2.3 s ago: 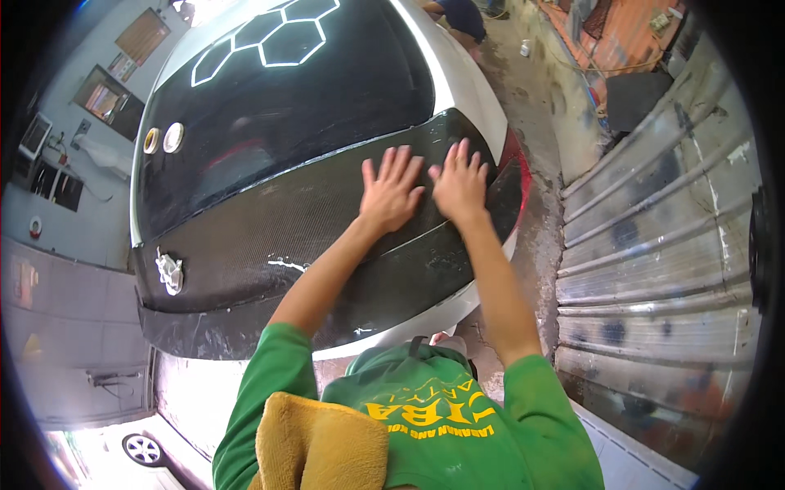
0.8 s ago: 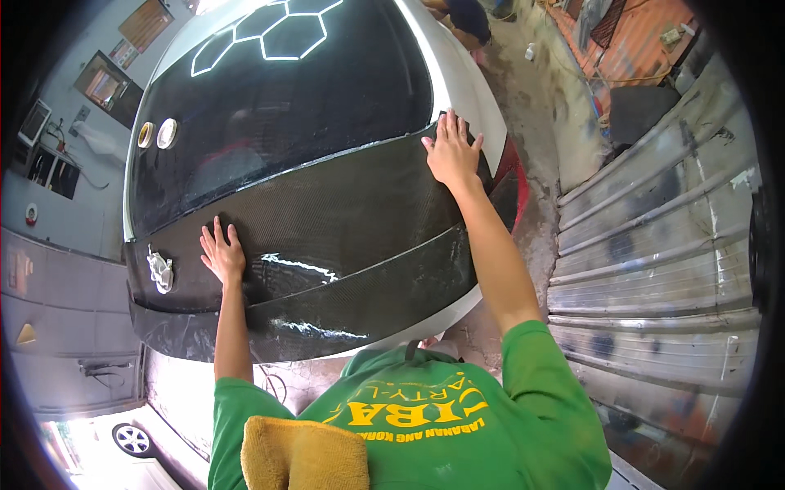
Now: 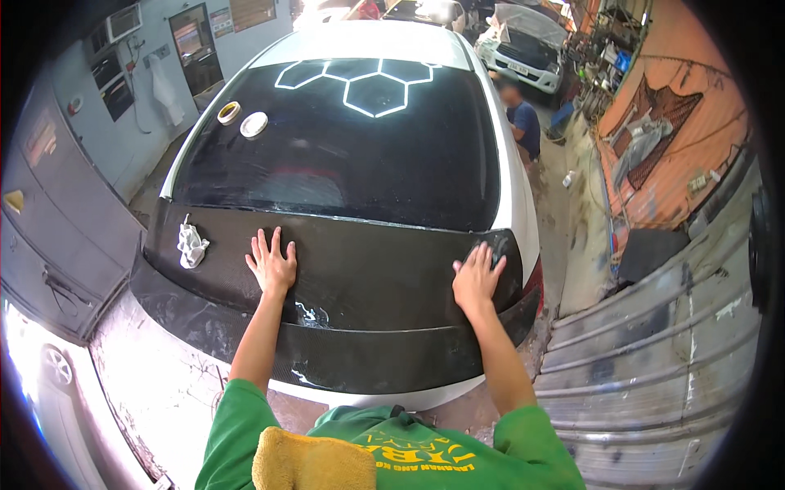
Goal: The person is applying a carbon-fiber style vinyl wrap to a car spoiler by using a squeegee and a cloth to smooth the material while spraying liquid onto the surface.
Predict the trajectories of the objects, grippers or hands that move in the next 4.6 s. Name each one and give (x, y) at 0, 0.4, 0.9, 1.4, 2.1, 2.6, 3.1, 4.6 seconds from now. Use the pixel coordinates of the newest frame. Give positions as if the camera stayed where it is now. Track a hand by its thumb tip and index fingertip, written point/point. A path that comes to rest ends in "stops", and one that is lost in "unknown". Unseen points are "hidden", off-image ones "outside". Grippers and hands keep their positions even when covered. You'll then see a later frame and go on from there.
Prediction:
dark blue squeegee block: (494, 249) (501, 243) (506, 242) (513, 252) (476, 284) (479, 290) stops
right hand: (462, 264)/(484, 247) (473, 247)/(495, 234) (475, 247)/(499, 235) (520, 238)/(525, 230) (476, 269)/(487, 264) (484, 265)/(485, 266) stops

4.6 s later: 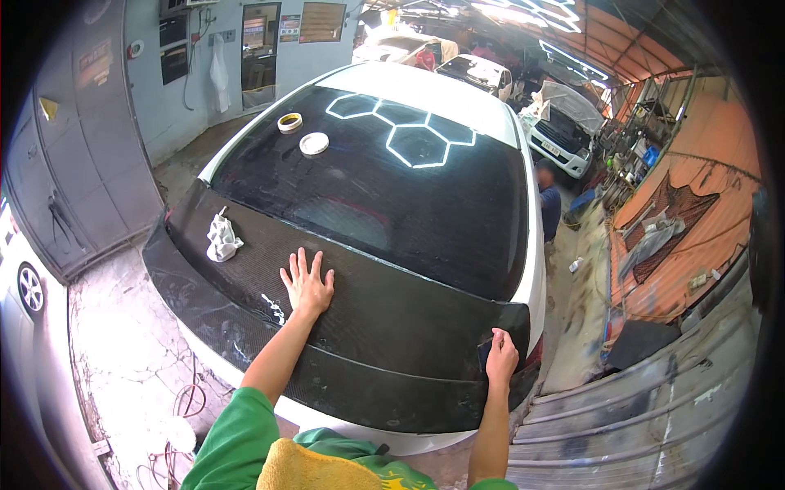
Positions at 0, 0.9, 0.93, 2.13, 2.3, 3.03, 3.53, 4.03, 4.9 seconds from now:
white cloth: (222, 238) (222, 238) (222, 238) (223, 233) (223, 233) (223, 232) (232, 235) (403, 284) (516, 325)
dark blue squeegee block: (486, 353) (486, 353) (486, 353) (485, 349) (484, 349) (485, 349) (486, 350) (487, 346) (518, 371)
right hand: (498, 331)/(496, 330) (500, 331)/(496, 330) (500, 330)/(497, 330) (498, 329)/(496, 329) (497, 330)/(496, 329) (498, 329)/(497, 329) (500, 329)/(497, 330) (509, 329)/(502, 325) (532, 382)/(519, 370)

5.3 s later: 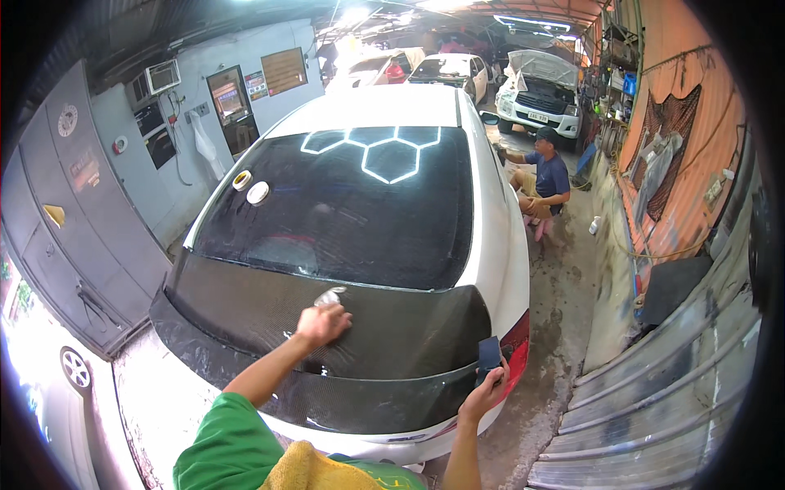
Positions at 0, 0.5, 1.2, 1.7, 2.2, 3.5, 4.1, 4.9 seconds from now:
white cloth: (329, 299) (271, 302) (271, 302) (271, 302) (254, 305) (244, 310) stops
dark blue squeegee block: (489, 355) (493, 352) (498, 351) (501, 353) (507, 347) (420, 333) stops
left hand: (348, 316)/(339, 317) (346, 309)/(338, 288) (446, 369)/(465, 349) (451, 355)/(462, 328) (323, 309)/(317, 287) (405, 334)/(407, 334) stops
right hand: (501, 366)/(497, 357) (486, 361)/(501, 353) (492, 360)/(506, 353) (495, 359)/(505, 354) (502, 357)/(512, 354) (424, 345)/(427, 342) (429, 349)/(437, 346) (419, 353)/(429, 349)

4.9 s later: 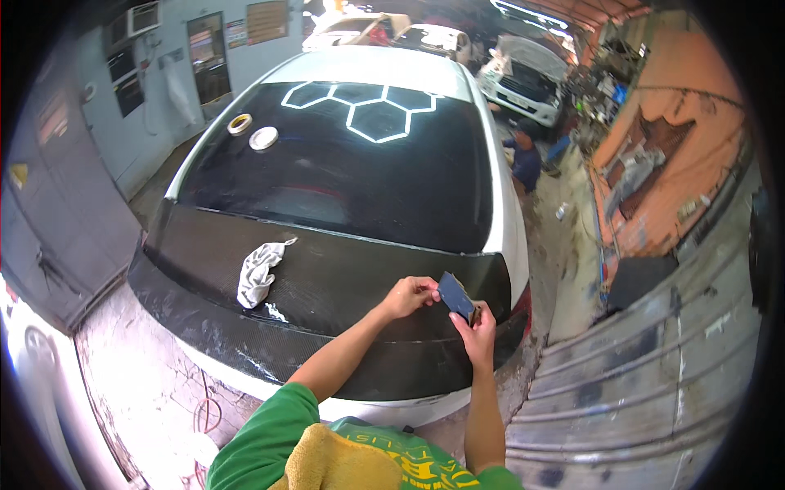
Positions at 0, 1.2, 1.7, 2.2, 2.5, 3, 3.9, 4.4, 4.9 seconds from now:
dark blue squeegee block: (456, 296) (461, 309) (479, 304) (495, 294) (495, 299) (493, 299) (498, 295) (497, 297) (492, 302)
left hand: (435, 292)/(439, 293) (417, 302)/(423, 296) (414, 302)/(420, 296) (410, 301)/(405, 268) (404, 299)/(397, 267) stops
right hand: (454, 313)/(463, 309) (453, 316)/(482, 312) (468, 303)/(490, 307) (491, 299)/(499, 304) (484, 302)/(493, 302) (483, 303)/(490, 305) (487, 302)/(499, 301) (487, 302)/(499, 301) (482, 306)/(496, 305)

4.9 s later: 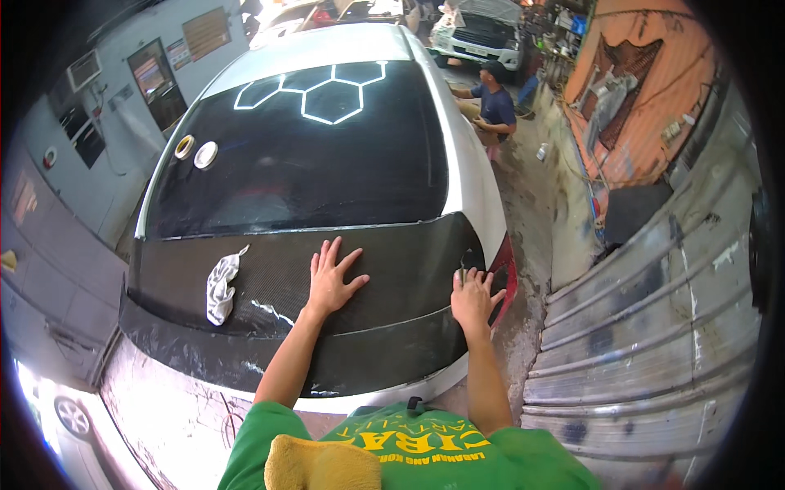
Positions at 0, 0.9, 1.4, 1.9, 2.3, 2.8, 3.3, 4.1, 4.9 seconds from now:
dark blue squeegee block: (470, 267) (471, 262) (463, 271) (471, 234) (460, 225) (460, 266) (475, 244) (457, 225) (445, 230)
right hand: (458, 274)/(476, 269) (458, 266)/(477, 268) (445, 275)/(470, 277) (457, 249)/(474, 241) (444, 246)/(460, 230) (449, 271)/(469, 257) (459, 254)/(478, 243) (444, 249)/(463, 227) (420, 254)/(442, 230)

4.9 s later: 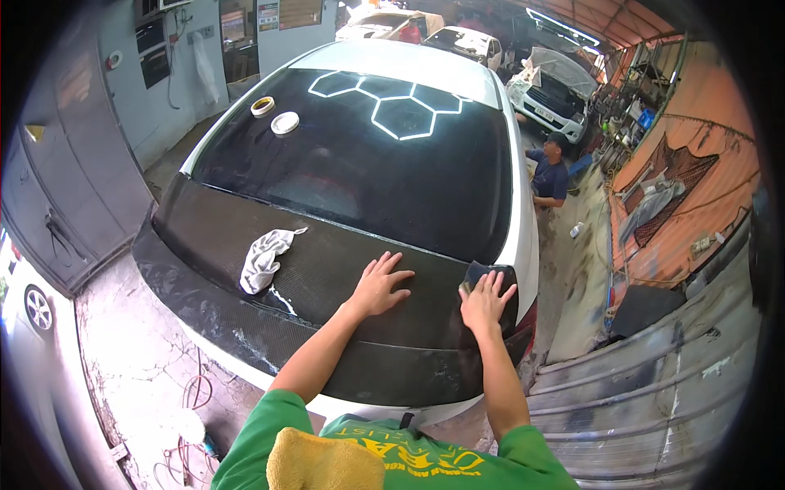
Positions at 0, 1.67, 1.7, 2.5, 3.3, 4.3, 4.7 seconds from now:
white cloth: (265, 260) (467, 294) (466, 294) (301, 270) (440, 280) (470, 319) (445, 308)
dark blue squeegee block: (488, 277) (499, 337) stops
left hand: (407, 296)/(412, 274) (498, 316)/(490, 312) (498, 316)/(492, 311) (345, 279)/(345, 263) (423, 297)/(435, 279) (462, 324)/(458, 312) (434, 312)/(430, 305)
right hand: (460, 292)/(485, 276) (503, 355)/(498, 337) (505, 355)/(500, 338) (508, 356)/(503, 339) (507, 359)/(502, 354) (509, 352)/(508, 341) (509, 352)/(509, 340)

